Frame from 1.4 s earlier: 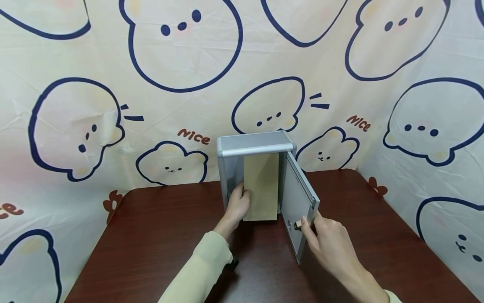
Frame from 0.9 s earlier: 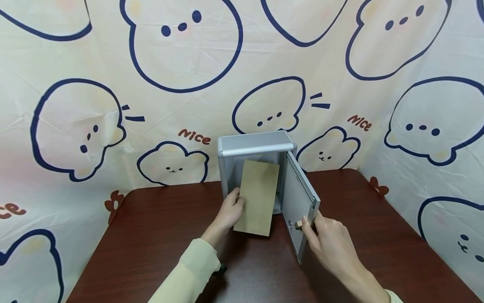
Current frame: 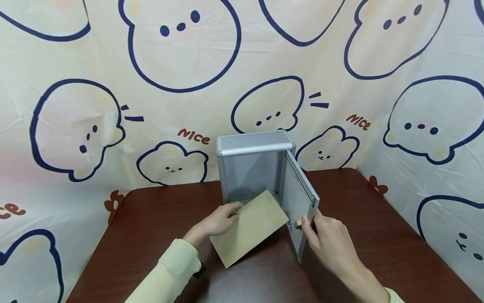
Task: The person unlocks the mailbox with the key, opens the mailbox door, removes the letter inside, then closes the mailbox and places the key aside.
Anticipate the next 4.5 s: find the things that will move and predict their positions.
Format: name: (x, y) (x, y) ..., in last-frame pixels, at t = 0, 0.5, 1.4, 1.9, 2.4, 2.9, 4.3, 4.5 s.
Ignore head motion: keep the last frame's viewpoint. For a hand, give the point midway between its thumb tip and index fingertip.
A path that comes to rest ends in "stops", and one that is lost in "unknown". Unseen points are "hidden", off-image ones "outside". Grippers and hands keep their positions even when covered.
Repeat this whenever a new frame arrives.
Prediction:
tan paper envelope: (250, 227) (248, 243) (250, 260) stops
left hand: (239, 213) (242, 225) (246, 240) (244, 242) (244, 245) stops

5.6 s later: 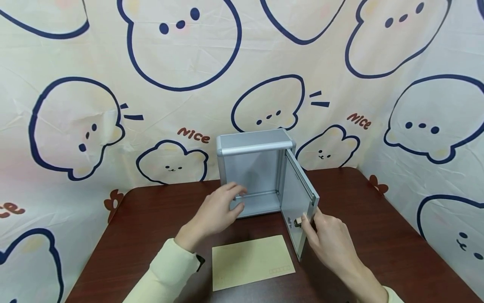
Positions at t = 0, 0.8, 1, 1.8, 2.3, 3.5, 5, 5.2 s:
left hand: (243, 200) (223, 146) (222, 139) stops

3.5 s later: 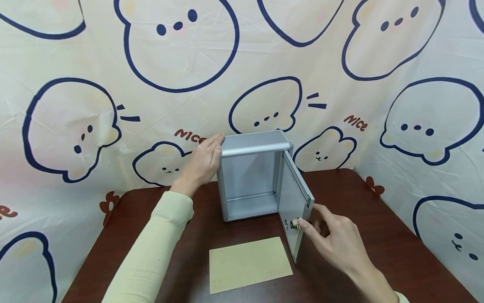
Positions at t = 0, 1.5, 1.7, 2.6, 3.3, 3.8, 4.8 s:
silver-framed mailbox door: (295, 204) (294, 204) (294, 204) (293, 204) (289, 204) (286, 205) (281, 205)
small key with black head: hidden hidden hidden (304, 223) (300, 224) (293, 225) (286, 225)
right hand: (299, 217) (300, 223) (300, 224) (298, 226) (293, 226) (287, 228) (280, 230)

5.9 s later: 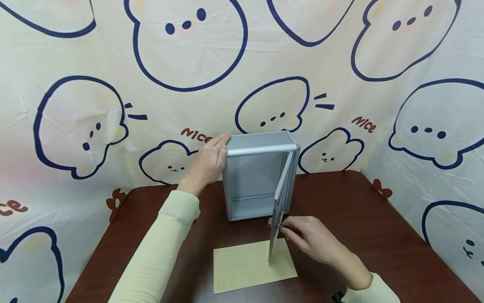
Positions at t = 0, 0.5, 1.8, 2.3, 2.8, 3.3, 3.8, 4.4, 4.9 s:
silver-framed mailbox door: (280, 205) (277, 204) (267, 199) (266, 197) (263, 194) (261, 191) (260, 189) stops
small key with black head: (281, 226) (275, 225) (257, 215) (254, 213) (249, 209) (246, 203) (243, 198) (241, 195) (241, 194)
right hand: (275, 230) (271, 230) (253, 223) (251, 220) (245, 215) (241, 211) (239, 207) (237, 202) (236, 201)

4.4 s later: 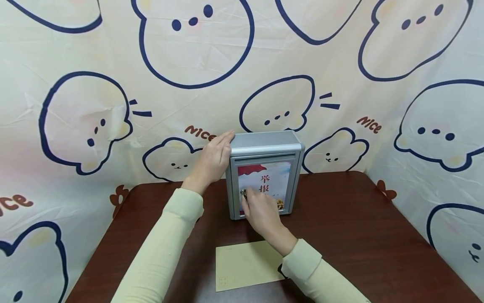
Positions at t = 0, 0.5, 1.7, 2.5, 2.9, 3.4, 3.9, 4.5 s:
small key with black head: (245, 194) (245, 193) (244, 194) (245, 193) (245, 193) (245, 194) (247, 198) (252, 202)
right hand: (240, 200) (240, 199) (241, 198) (240, 196) (239, 197) (239, 198) (241, 202) (248, 207)

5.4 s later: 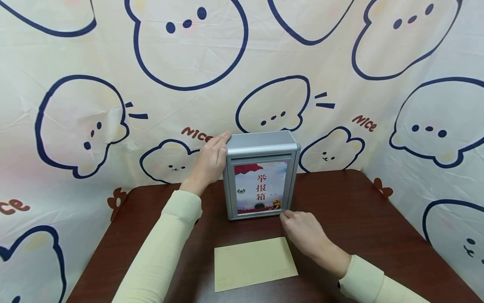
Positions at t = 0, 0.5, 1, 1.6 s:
small key with black head: (282, 212) hidden hidden (295, 240)
right hand: (280, 220) (291, 234) (295, 241) unknown

